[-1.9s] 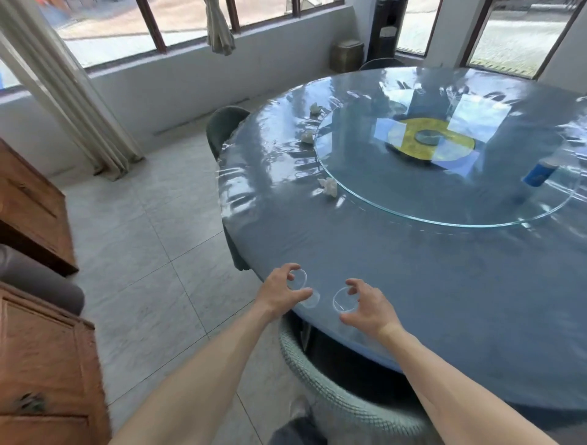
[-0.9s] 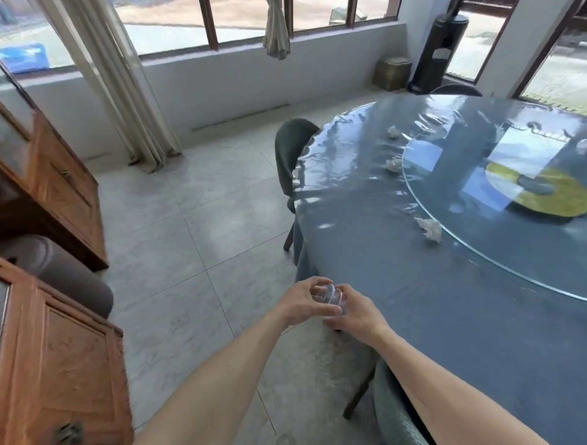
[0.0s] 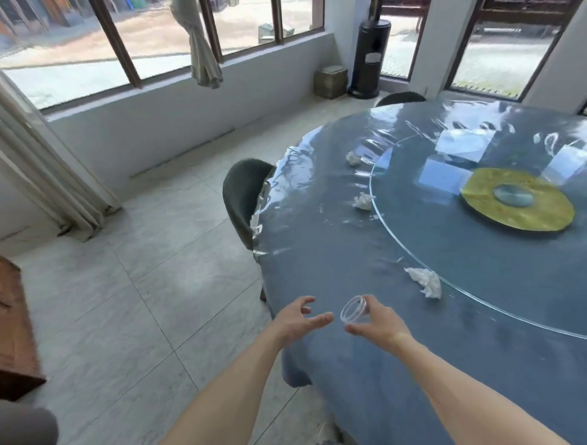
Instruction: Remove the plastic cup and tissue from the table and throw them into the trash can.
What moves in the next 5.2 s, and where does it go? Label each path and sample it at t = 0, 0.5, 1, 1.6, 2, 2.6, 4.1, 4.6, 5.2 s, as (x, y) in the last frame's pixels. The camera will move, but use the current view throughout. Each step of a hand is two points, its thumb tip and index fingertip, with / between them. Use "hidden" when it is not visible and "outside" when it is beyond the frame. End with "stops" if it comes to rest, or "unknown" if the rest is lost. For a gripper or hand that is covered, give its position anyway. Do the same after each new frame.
clear plastic cup: (355, 310) (438, 307) (450, 315) (447, 336) (406, 286) (366, 235) (363, 205) (353, 181) (351, 183)
clear plastic cup: (358, 312) (438, 312) (448, 318) (444, 338) (405, 289) (365, 238) (363, 207) (353, 182) (351, 184)
crumpled white tissue: (426, 281) (426, 281) (426, 281) (429, 283) (367, 244) (322, 202) hidden hidden hidden
crumpled white tissue: (363, 202) (363, 202) (363, 202) (363, 202) (363, 202) (363, 202) (337, 186) (335, 164) (345, 167)
left hand: (334, 316)/(316, 298) (382, 303)/(378, 275) (429, 279)/(419, 262) (422, 278)/(429, 277) (359, 240)/(373, 245) (318, 201)/(324, 204) (334, 181)/(339, 180) (334, 160)/(338, 161) (341, 164)/(347, 164)
right hand: (346, 326)/(355, 303) (423, 305)/(444, 302) (434, 305)/(461, 314) (433, 321)/(461, 337) (392, 277)/(419, 283) (352, 233)/(374, 232) (352, 200)/(373, 204) (343, 178)/(361, 180) (343, 180)/(361, 183)

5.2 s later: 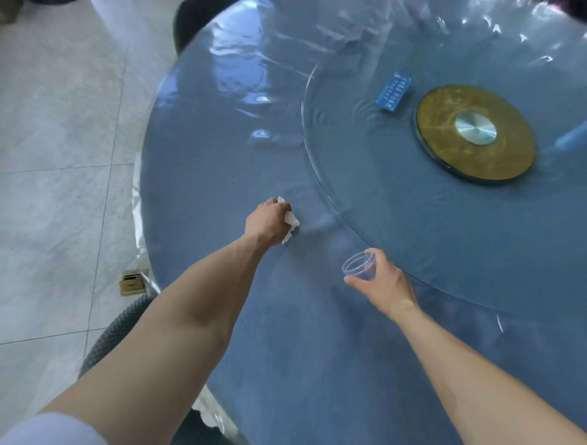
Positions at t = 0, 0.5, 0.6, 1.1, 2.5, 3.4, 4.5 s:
clear plastic cup: (360, 266) (359, 330) (368, 362) outside hidden hidden hidden
clear plastic cup: (362, 269) (361, 332) (371, 365) outside outside outside outside
crumpled white tissue: (290, 223) (277, 337) (274, 363) outside outside outside outside
left hand: (284, 225)/(288, 214) (270, 330)/(277, 327) (264, 352)/(271, 341) outside outside outside outside
right hand: (348, 275)/(367, 250) (347, 356)/(367, 308) (355, 390)/(375, 334) outside outside outside outside

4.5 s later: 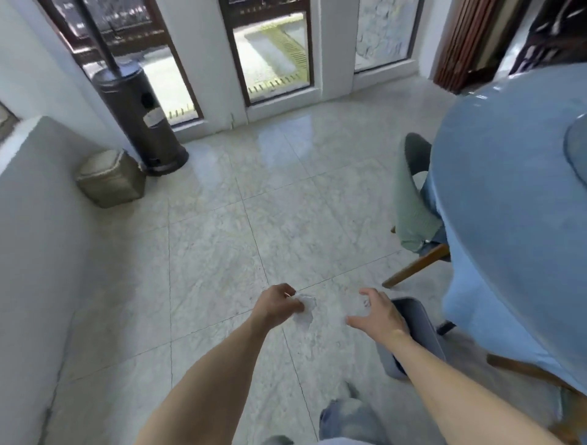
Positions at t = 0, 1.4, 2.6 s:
clear plastic cup: (363, 306) (428, 331) hidden
crumpled white tissue: (304, 309) (407, 297) (404, 334)
left hand: (308, 301)/(303, 294) (413, 291)/(414, 289) (398, 330)/(398, 327)
right hand: (349, 314)/(364, 289) (420, 320)/(441, 335) (401, 340)/(417, 347)

